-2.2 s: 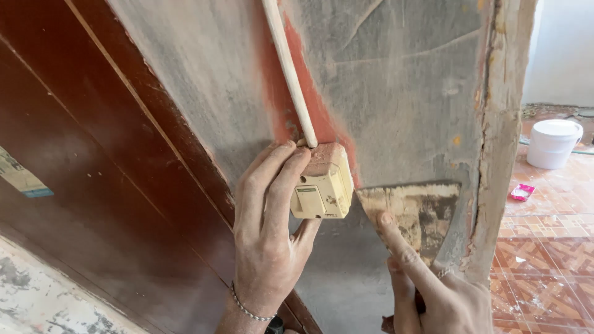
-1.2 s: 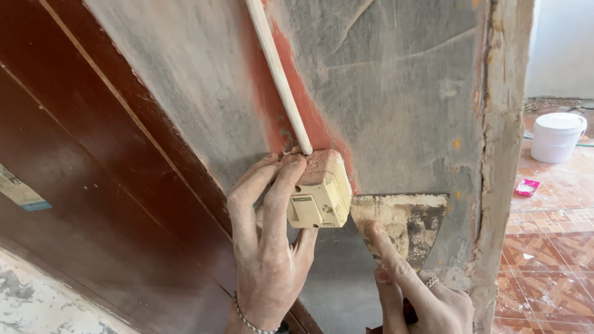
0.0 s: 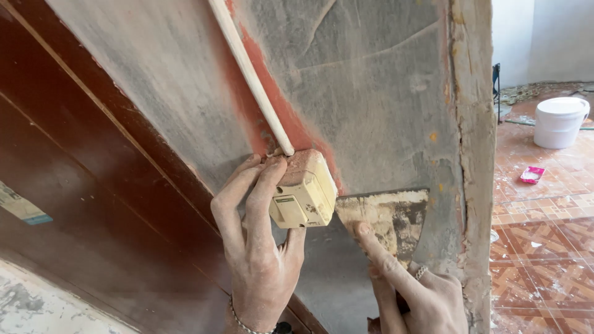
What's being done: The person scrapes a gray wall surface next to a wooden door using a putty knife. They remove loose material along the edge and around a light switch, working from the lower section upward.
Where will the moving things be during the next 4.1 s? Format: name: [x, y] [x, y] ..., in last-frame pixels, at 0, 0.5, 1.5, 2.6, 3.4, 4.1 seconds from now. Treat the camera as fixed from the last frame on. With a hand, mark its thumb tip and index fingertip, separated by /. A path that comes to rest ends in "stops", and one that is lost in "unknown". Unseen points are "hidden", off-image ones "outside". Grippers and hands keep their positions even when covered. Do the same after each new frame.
worn metal putty knife: [390, 236] [391, 234] [394, 237] [410, 243] [371, 224] [331, 220]
left hand: [307, 204]/[280, 161] [307, 205]/[278, 161] [329, 210]/[278, 158] [327, 206]/[276, 174] [289, 211]/[238, 174] [325, 256]/[310, 222]
right hand: [377, 272]/[366, 228] [382, 272]/[366, 224] [378, 270]/[372, 224] [397, 262]/[416, 217] [362, 275]/[371, 225] [333, 273]/[334, 210]

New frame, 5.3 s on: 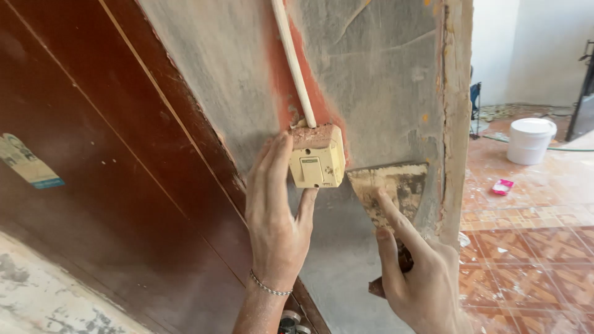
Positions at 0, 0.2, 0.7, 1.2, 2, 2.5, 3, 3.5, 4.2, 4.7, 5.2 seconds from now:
worn metal putty knife: [394, 206] [395, 205] [394, 205] [399, 195] [385, 163] [380, 188] [383, 164] [370, 130] [349, 129] [327, 116] [308, 89]
left hand: [322, 186]/[286, 138] [323, 185]/[289, 143] [327, 183]/[293, 142] [328, 183]/[289, 142] [317, 187]/[277, 145] [314, 192]/[270, 143] [305, 189]/[261, 141] [308, 191]/[266, 141] [318, 214]/[304, 183] [291, 216]/[277, 179] [298, 205]/[235, 166]
right hand: [380, 233]/[379, 191] [387, 232]/[385, 188] [385, 229]/[385, 188] [386, 221]/[387, 180] [378, 203]/[373, 156] [367, 209]/[367, 164] [359, 187]/[364, 144] [363, 164]/[361, 137] [336, 155]/[329, 116] [321, 142]/[310, 108] [302, 119]/[295, 81]

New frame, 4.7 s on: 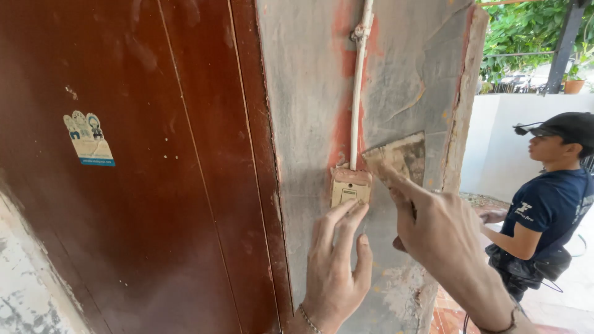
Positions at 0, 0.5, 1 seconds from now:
worn metal putty knife: [401, 170] [394, 149] [387, 139]
left hand: [363, 237]/[362, 205] [354, 235]/[312, 193] [340, 235]/[311, 193]
right hand: [395, 187]/[386, 162] [387, 167]/[382, 141] [383, 161]/[379, 142]

